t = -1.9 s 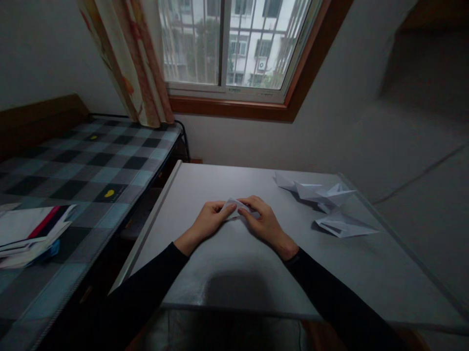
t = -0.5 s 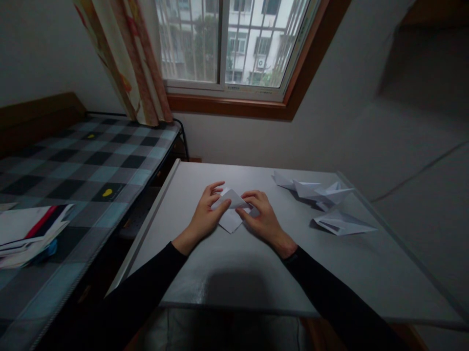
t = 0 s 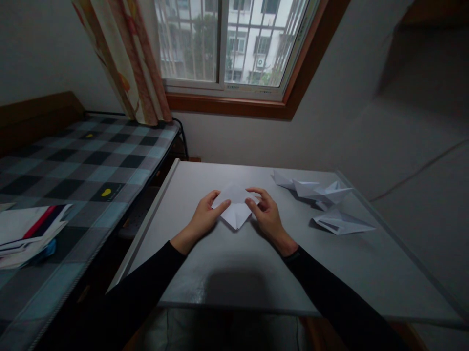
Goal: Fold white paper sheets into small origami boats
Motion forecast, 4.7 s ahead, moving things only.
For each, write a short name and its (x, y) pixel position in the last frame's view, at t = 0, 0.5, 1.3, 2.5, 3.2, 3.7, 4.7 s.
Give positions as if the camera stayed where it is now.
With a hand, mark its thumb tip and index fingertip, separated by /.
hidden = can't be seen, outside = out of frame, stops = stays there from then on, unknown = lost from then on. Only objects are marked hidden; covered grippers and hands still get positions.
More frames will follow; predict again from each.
white origami paper: (235, 208) (235, 200) (236, 204) (231, 199) (240, 201) (236, 195) (233, 204)
left hand: (231, 201)/(228, 199) (225, 195)/(224, 186) (233, 211)/(234, 199) (231, 208)/(227, 198) (238, 215)/(235, 194) (235, 207)/(232, 204) (223, 227)/(227, 208)
right hand: (245, 201)/(245, 193) (236, 211)/(247, 184) (241, 211)/(241, 187) (236, 216)/(237, 200) (242, 212)/(247, 215) (250, 198)/(257, 201) (256, 196)/(255, 191)

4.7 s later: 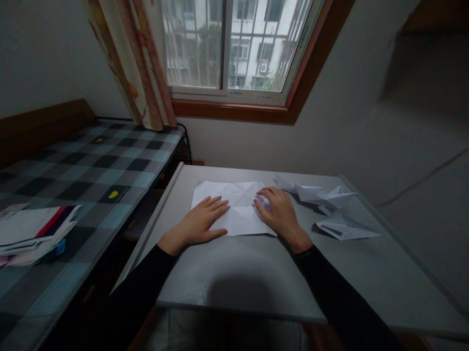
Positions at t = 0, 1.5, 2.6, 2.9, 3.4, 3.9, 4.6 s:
white origami paper: (234, 208) (196, 191) stops
white origami paper: (347, 228) (238, 214) (239, 211) (238, 206) (247, 210) (236, 208) (240, 206)
left hand: (225, 231)/(229, 211) (234, 203)/(231, 202) (238, 213)/(237, 217) (236, 205)/(234, 204) (238, 210)/(242, 202) (231, 212)/(236, 203) (236, 205)/(235, 201)
right hand: (257, 200)/(256, 195) (240, 211)/(237, 212) (245, 211)/(247, 219) (240, 218)/(241, 209) (247, 213)/(241, 200) (243, 216)/(234, 200) (245, 211)/(244, 196)

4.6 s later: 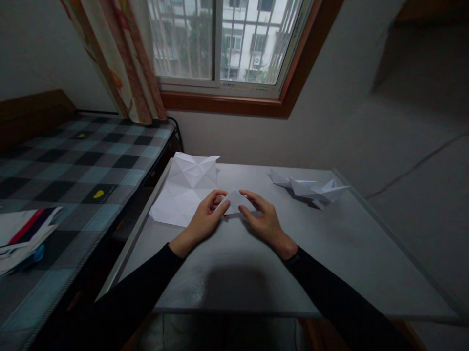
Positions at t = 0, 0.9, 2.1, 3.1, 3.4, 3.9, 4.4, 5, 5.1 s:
white origami paper: (235, 203) (234, 207) (234, 204) (243, 197) (230, 200) (235, 199) (242, 191) (235, 199) (235, 200)
left hand: (231, 201)/(230, 197) (232, 203)/(231, 200) (235, 210)/(233, 196) (236, 209)/(228, 188) (233, 209)/(232, 206) (225, 200)/(227, 204) (230, 209)/(229, 186) (229, 208)/(229, 195) (228, 209)/(229, 195)
right hand: (240, 208)/(239, 192) (239, 210)/(238, 203) (247, 201)/(251, 186) (245, 205)/(249, 185) (238, 211)/(230, 204) (249, 208)/(242, 200) (263, 198)/(262, 192) (244, 213)/(242, 196) (239, 215)/(239, 195)

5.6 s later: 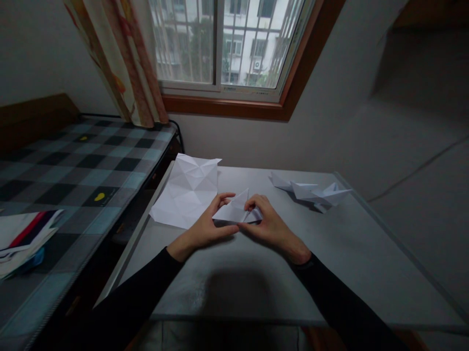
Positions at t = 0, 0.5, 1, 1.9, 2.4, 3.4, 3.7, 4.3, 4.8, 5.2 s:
white origami paper: (238, 210) (240, 207) (249, 197) (187, 200) (179, 203) (197, 204) (197, 206) (198, 206) (191, 201) (186, 197)
left hand: (238, 230)/(234, 197) (236, 216)/(234, 209) (214, 189)/(205, 193) (165, 213)/(160, 204) (184, 220)/(177, 206) (196, 208)/(191, 190) (199, 206)/(188, 190) (200, 210)/(196, 193) (189, 204)/(197, 195) (205, 199)/(212, 192)
right hand: (239, 222)/(246, 211) (247, 211)/(253, 210) (284, 182)/(287, 184) (200, 163)/(207, 166) (200, 187)/(195, 183) (207, 189)/(214, 167) (209, 189)/(207, 176) (201, 193)/(200, 179) (287, 192)/(289, 179) (301, 195)/(298, 195)

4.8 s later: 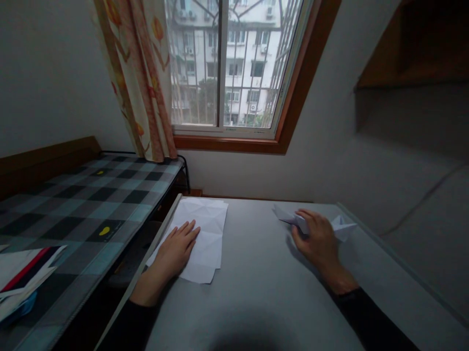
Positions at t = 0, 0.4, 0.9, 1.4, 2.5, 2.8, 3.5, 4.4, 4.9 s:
white origami paper: (300, 223) (311, 223) (256, 231) (249, 235) (240, 248) (242, 247) (239, 247) (243, 242) (238, 243)
left hand: (192, 239)/(200, 229) (209, 235)/(216, 226) (238, 250)/(240, 249) (226, 243)/(231, 242) (237, 257)/(229, 236) (241, 260)/(237, 236) (241, 250)/(236, 254) (245, 255)/(237, 229) (239, 247)/(240, 234)
right hand: (290, 226)/(291, 213) (305, 230)/(302, 229) (250, 251)/(241, 245) (260, 238)/(260, 228) (249, 254)/(242, 238) (252, 254)/(244, 235) (246, 253)/(245, 251) (251, 246)/(246, 241) (252, 249)/(240, 239)

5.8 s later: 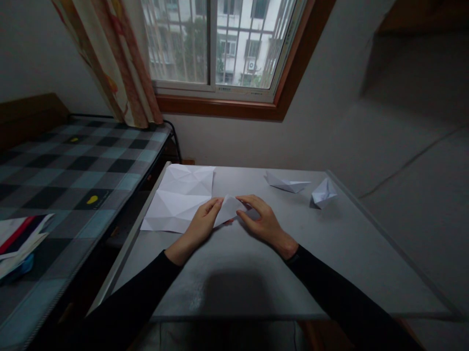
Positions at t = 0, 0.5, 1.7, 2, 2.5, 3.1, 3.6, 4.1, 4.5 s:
white origami paper: (229, 209) (229, 205) (234, 209) (230, 208) (234, 205) (239, 203) (233, 205) (229, 204) (236, 212)
left hand: (225, 200)/(230, 205) (224, 200)/(223, 194) (228, 207)/(228, 204) (221, 200)/(222, 199) (223, 204)/(222, 191) (242, 230)/(234, 196) (220, 210)/(223, 205) (224, 213)/(226, 202) (233, 220)/(233, 208)
right hand: (239, 212)/(235, 200) (239, 212)/(236, 210) (239, 210)/(241, 205) (241, 217)/(242, 192) (239, 209)/(244, 202) (239, 207)/(245, 202) (240, 209)/(245, 206) (245, 208)/(236, 190) (242, 209)/(241, 203)

